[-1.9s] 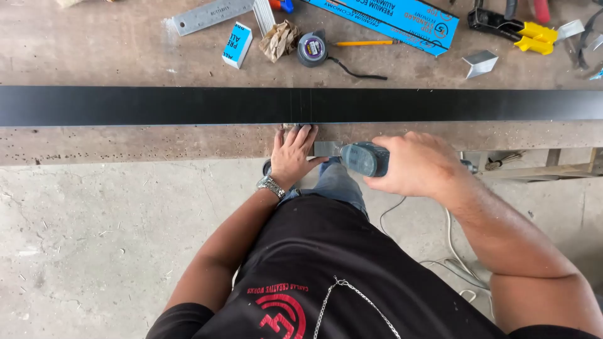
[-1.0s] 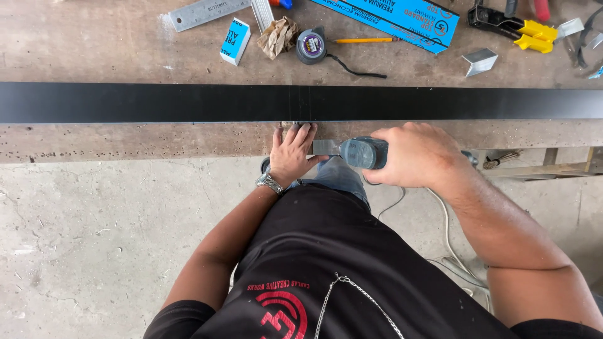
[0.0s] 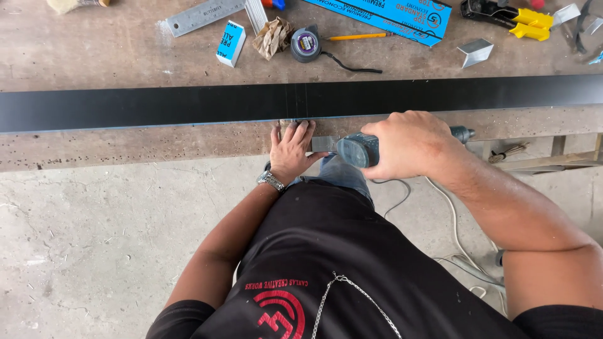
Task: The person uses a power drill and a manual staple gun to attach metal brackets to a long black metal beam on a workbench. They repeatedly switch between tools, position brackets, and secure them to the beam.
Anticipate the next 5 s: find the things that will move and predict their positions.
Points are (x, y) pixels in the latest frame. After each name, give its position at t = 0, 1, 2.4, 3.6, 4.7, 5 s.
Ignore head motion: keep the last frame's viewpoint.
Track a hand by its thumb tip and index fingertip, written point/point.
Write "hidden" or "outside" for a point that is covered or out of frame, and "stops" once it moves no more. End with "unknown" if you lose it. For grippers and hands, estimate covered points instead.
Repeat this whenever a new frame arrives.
teal corded power drill: (362, 151) (360, 151) (349, 147) (340, 147) stops
right hand: (364, 174)/(370, 147) (363, 174)/(366, 144) (353, 167)/(354, 137) (338, 170)/(348, 138) (338, 165)/(349, 135) (345, 166)/(348, 137)

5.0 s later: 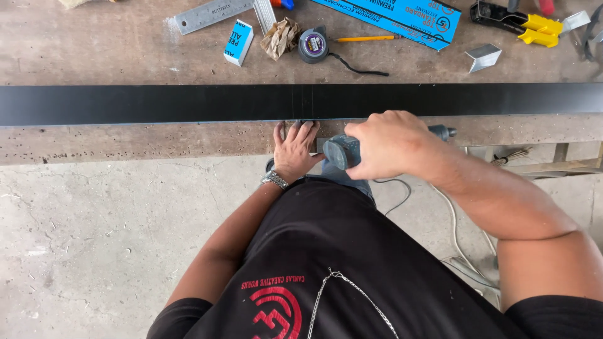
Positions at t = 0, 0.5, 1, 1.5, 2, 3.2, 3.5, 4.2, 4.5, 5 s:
teal corded power drill: (345, 152) (470, 105) outside outside outside outside outside outside outside outside
small aluminum angle bracket: (319, 145) (336, 145) (284, 124) (278, 126) (310, 83) (296, 121) (296, 121) (296, 121) (296, 121) (297, 116)
black hand riveter with yellow handles: (515, 23) (515, 23) (515, 23) (515, 23) (515, 23) (501, 28) (495, 31) (403, 59) (378, 71) (380, 67)
yellow cup of rivets: hidden outside outside outside outside outside outside (164, 25) (152, 38) (153, 40)
left hand: (323, 156)/(317, 123) (332, 155)/(328, 138) (293, 138)/(285, 114) (294, 136)/(282, 129) (317, 76)/(314, 70) (298, 148)/(289, 73) outside (182, 61)/(183, 57) (173, 80)/(168, 46) (297, 136)/(289, 93)
right hand: (351, 170)/(354, 141) (477, 125)/(473, 108) outside outside (300, 113)/(310, 67) (507, 21)/outside (490, 21)/(486, 9) (394, 73)/(382, 41) (358, 88)/(345, 65) outside

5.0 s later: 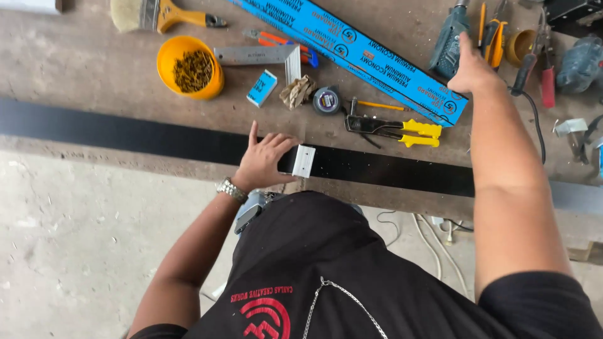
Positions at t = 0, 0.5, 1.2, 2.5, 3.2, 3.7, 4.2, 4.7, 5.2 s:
teal corded power drill: (450, 42) (503, 33) (359, 180) (357, 170) (364, 150) (373, 146) (344, 161) (346, 165) (345, 167)
right hand: (458, 85)/(465, 32) (492, 68)/(506, 29) (358, 209)/(359, 164) (349, 195)/(350, 153) (355, 168)/(361, 144) (367, 163)/(374, 155) (329, 185)/(332, 138) (334, 184)/(336, 143) (333, 183)/(335, 142)

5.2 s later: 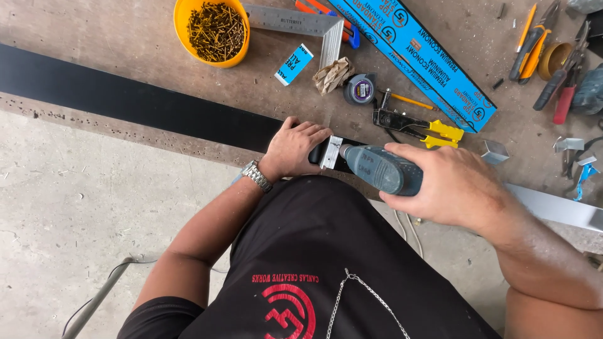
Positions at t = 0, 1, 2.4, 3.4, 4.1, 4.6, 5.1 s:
teal corded power drill: (382, 169) (374, 170) (373, 176) (427, 158) outside (452, 9) (452, 9)
black hand riveter with yellow handles: (416, 126) (416, 126) (416, 126) (416, 126) (416, 126) (426, 110) (443, 254)
left hand: (324, 169)/(330, 130) (326, 168)/(330, 131) (325, 169)/(330, 130) (325, 171)/(329, 133) (326, 174)/(330, 131) (229, 35)/(225, 25) (210, 4)/(209, 12)
right hand: (384, 197)/(386, 148) (380, 199)/(380, 146) (386, 206)/(372, 155) (442, 188)/(425, 145) (421, 33)/outside (412, 120)/(421, 99) unknown

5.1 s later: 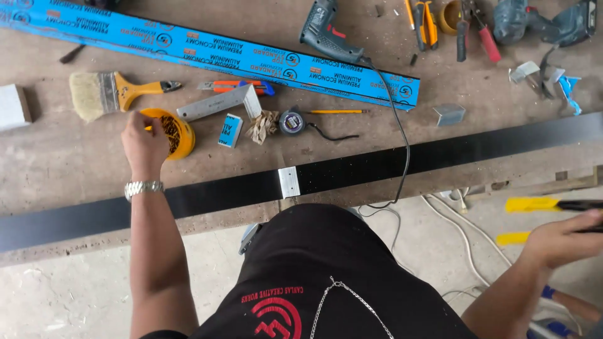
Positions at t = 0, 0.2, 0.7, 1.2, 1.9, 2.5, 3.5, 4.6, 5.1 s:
black hand riveter with yellow handles: (450, 225) (487, 264) (410, 185) (401, 167) (435, 129) (344, 189) (332, 187) (332, 186) (319, 182)
left hand: (151, 121)/(153, 125) (159, 112)/(161, 117) (415, 178)/(424, 169) (381, 165)/(380, 160) (379, 170)/(370, 139) (283, 210)/(272, 159) (284, 200)/(279, 167) stops

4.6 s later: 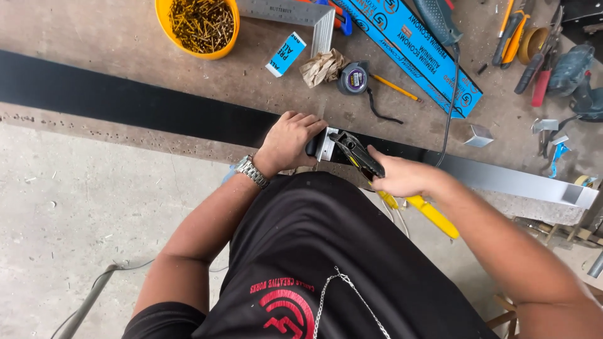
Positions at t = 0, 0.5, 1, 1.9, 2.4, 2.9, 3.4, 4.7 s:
black hand riveter with yellow handles: (375, 171) (355, 158) (367, 168) (370, 177) (408, 159) (515, 251) (483, 200) (467, 204)
left hand: (314, 163)/(325, 126) (314, 164)/(326, 125) (313, 162)/(324, 123) (312, 163)/(323, 124) (313, 165)/(326, 119) (180, 19)/(185, 19) (214, 4)/(222, 14) (473, 197)/(500, 184)
right hand: (368, 185)/(367, 155) (347, 171)/(360, 165) (362, 180)/(368, 158) (361, 188)/(361, 168) (398, 177)/(415, 173) (513, 264)/(512, 266) (518, 226)/(481, 187) (451, 214)/(461, 197)

